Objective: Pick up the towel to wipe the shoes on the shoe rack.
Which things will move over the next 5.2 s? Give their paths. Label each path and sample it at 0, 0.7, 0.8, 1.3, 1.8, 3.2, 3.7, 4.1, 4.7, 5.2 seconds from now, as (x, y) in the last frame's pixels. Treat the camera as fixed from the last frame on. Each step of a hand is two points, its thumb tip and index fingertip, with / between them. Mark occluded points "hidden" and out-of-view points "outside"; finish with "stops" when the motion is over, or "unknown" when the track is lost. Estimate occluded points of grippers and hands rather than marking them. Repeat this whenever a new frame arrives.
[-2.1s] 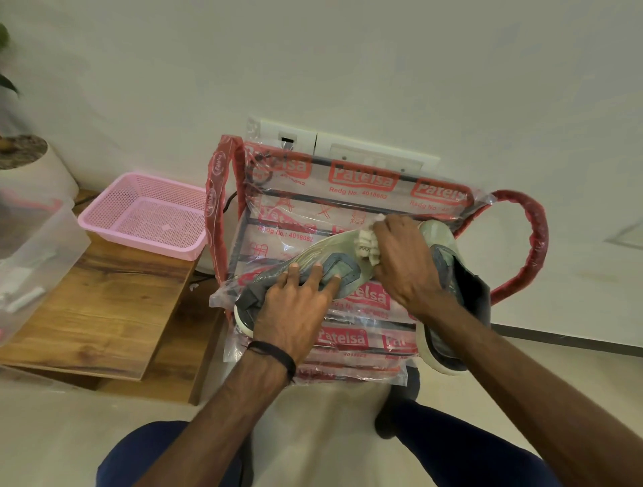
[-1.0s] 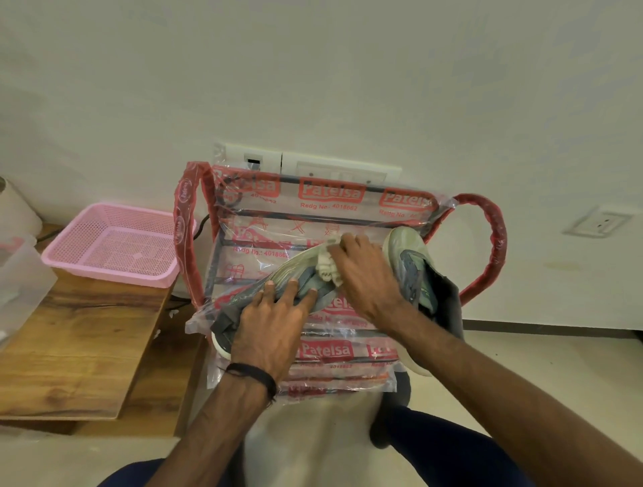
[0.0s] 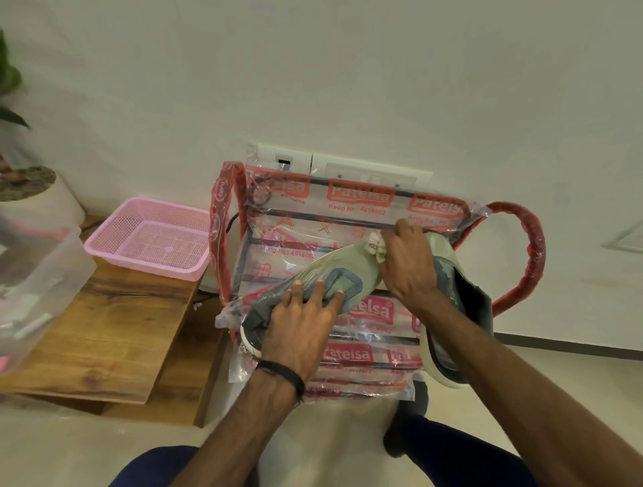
cream checked towel: (378, 247) (350, 279) (365, 261) (356, 273) (371, 260) (351, 272) (379, 255) (397, 246) (375, 249) (398, 243)
grey and pale green sneaker: (314, 285) (302, 293) (311, 288) (304, 291) (313, 288) (309, 288) (321, 291) (325, 264) (319, 259) (333, 259)
left hand: (318, 317)/(339, 276) (312, 319)/(334, 279) (314, 318)/(336, 277) (316, 319)/(336, 278) (318, 317)/(339, 276) (343, 311)/(342, 268) (308, 346)/(269, 289) (290, 303)/(286, 263) (306, 281)/(299, 249) (303, 244)/(304, 231)
right hand: (383, 261)/(385, 239) (363, 289)/(358, 260) (369, 277)/(368, 245) (364, 288)/(359, 260) (379, 272)/(377, 242) (362, 287)/(355, 258) (377, 267)/(376, 247) (396, 251)/(395, 235) (377, 257)/(373, 237) (394, 249)/(393, 233)

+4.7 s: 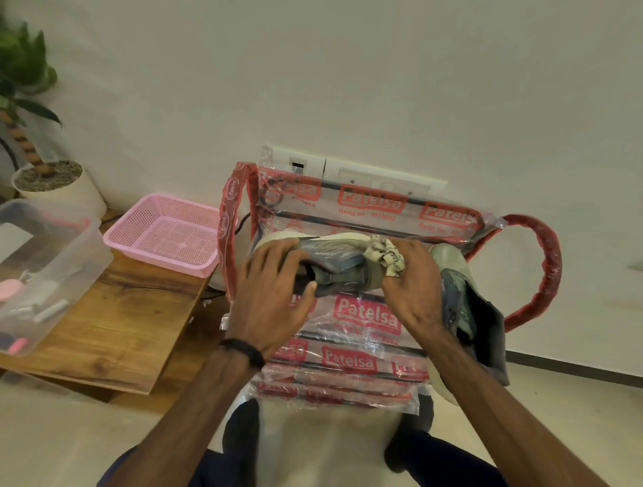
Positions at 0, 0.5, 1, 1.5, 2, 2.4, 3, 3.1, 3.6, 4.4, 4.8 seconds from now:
cream checked towel: (385, 256) (408, 252) (378, 272) (374, 276) (361, 284) (354, 289) (329, 315) (355, 294) (323, 325) (342, 301) (325, 323)
grey and pale green sneaker: (327, 263) (341, 264) (334, 284) stops
left hand: (313, 284)/(308, 252) (312, 248)/(313, 234) (321, 332)/(322, 306) (314, 325)/(317, 292) (307, 321)/(278, 277) (315, 354)/(283, 279) (313, 343)/(285, 281) (312, 342)/(284, 281) (309, 335)/(285, 281) (312, 333)/(289, 281) (319, 330)/(292, 281)
right hand: (385, 265)/(383, 244) (403, 258)/(404, 241) (386, 289)/(379, 254) (385, 298)/(371, 258) (367, 306)/(362, 268) (350, 308)/(350, 275) (342, 327)/(338, 291) (351, 313)/(351, 278) (332, 342)/(321, 305) (346, 334)/(331, 296) (334, 357)/(317, 320)

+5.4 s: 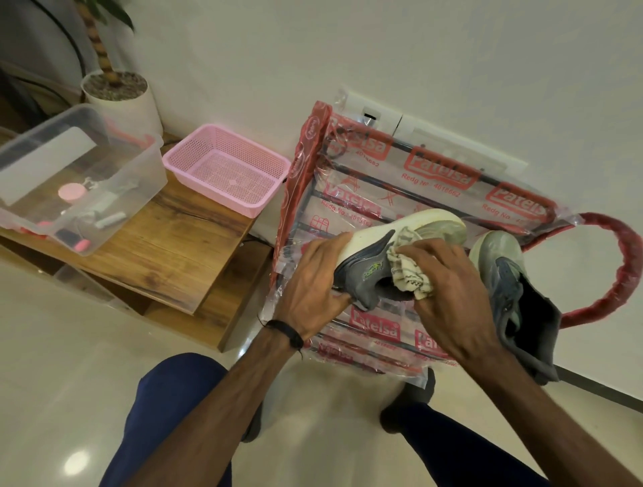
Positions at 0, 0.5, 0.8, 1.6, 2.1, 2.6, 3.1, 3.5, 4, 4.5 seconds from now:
cream checked towel: (406, 266) (387, 267) (399, 256) (401, 259) (384, 282) (392, 264) (385, 278) (427, 243) (401, 269) (417, 255)
grey and pale green sneaker: (389, 254) (391, 248) (390, 250) (389, 249) (393, 248) (389, 243) (393, 243) (395, 248) (398, 251) (400, 248)
left hand: (364, 289)/(346, 233) (377, 279)/(357, 227) (378, 274)/(358, 223) (373, 273)/(353, 221) (369, 271)/(351, 221) (370, 271)/(349, 218) (367, 264)/(350, 218) (366, 276)/(348, 222) (385, 321)/(359, 229) (369, 287)/(357, 224)
right hand: (415, 286)/(404, 248) (405, 296)/(384, 260) (402, 283)/(386, 249) (407, 267)/(393, 239) (394, 310)/(375, 279) (397, 275)/(387, 244) (393, 315)/(369, 279) (440, 270)/(423, 226) (401, 298)/(394, 252) (411, 279)/(414, 237)

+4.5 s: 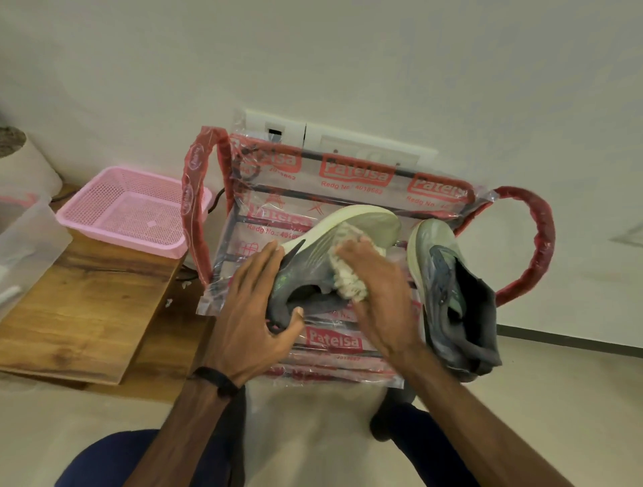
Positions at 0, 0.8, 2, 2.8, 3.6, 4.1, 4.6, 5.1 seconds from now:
cream checked towel: (349, 263) (330, 274) (326, 273) (350, 261) (349, 259) (312, 278) (375, 243) (324, 264)
left hand: (302, 310)/(277, 246) (288, 303)/(271, 244) (295, 303)/(272, 243) (296, 302)/(273, 244) (299, 307)/(285, 248) stops
right hand: (350, 288)/(341, 246) (331, 302)/(313, 261) (329, 288)/(319, 258) (354, 275)/(342, 243) (355, 285)/(339, 245) (319, 292)/(309, 260) (369, 239)/(367, 219) (347, 251)/(350, 220)

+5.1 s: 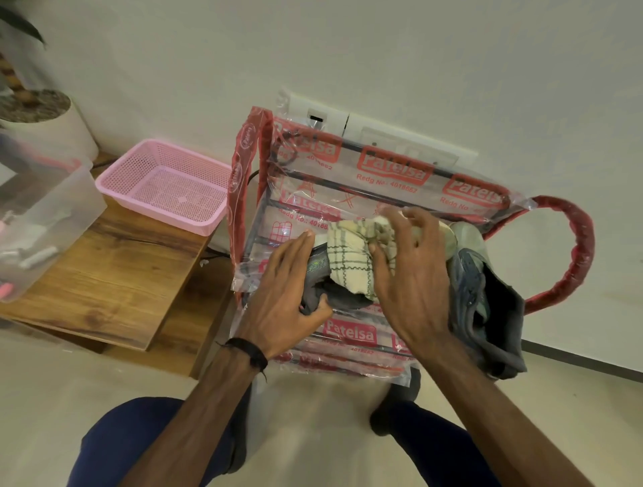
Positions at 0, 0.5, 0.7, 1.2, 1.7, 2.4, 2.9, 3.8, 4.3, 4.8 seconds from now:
cream checked towel: (358, 256) (367, 254) (375, 250) (381, 247) (392, 250) (400, 237) (379, 248) (353, 259) (376, 239) (404, 232)
grey and pale green sneaker: (364, 261) (371, 255) (368, 256) (368, 255) (369, 255) (367, 251) (371, 251) (375, 250) (368, 257) (367, 260)
right hand: (382, 246)/(389, 215) (367, 294)/(350, 246) (383, 287)/(364, 244) (391, 281)/(378, 240) (408, 295)/(378, 251) (409, 273)/(382, 239) (382, 273)/(364, 250) (371, 278)/(353, 259) (392, 249)/(375, 232) (401, 243)/(409, 220)

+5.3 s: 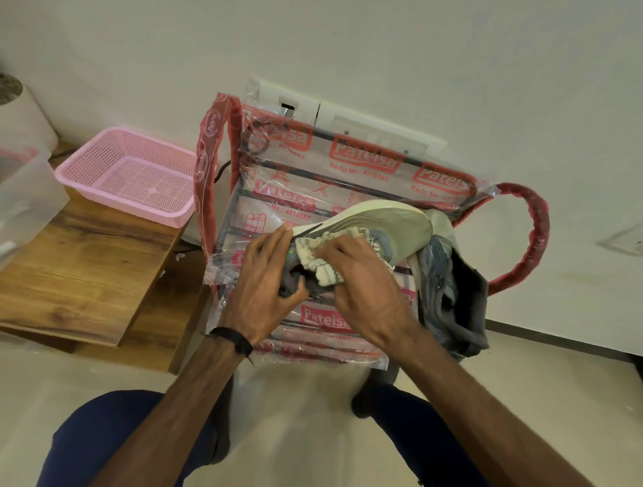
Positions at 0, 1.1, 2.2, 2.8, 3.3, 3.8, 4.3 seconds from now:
cream checked towel: (328, 254) (365, 211) (367, 224) (375, 236) (358, 239) (386, 229) (397, 228)
grey and pale green sneaker: (354, 242) (342, 249) (341, 253) (331, 260) (337, 258) (339, 256) (348, 254)
left hand: (304, 282)/(285, 230) (304, 279)/(285, 230) (322, 290)/(296, 226) (311, 301)/(299, 237) (307, 293)/(299, 244) stops
right hand: (345, 278)/(321, 250) (381, 236)/(376, 198) (383, 253)/(362, 218) (382, 282)/(369, 224) (367, 271)/(341, 229) (406, 269)/(376, 228) (411, 258)/(396, 220)

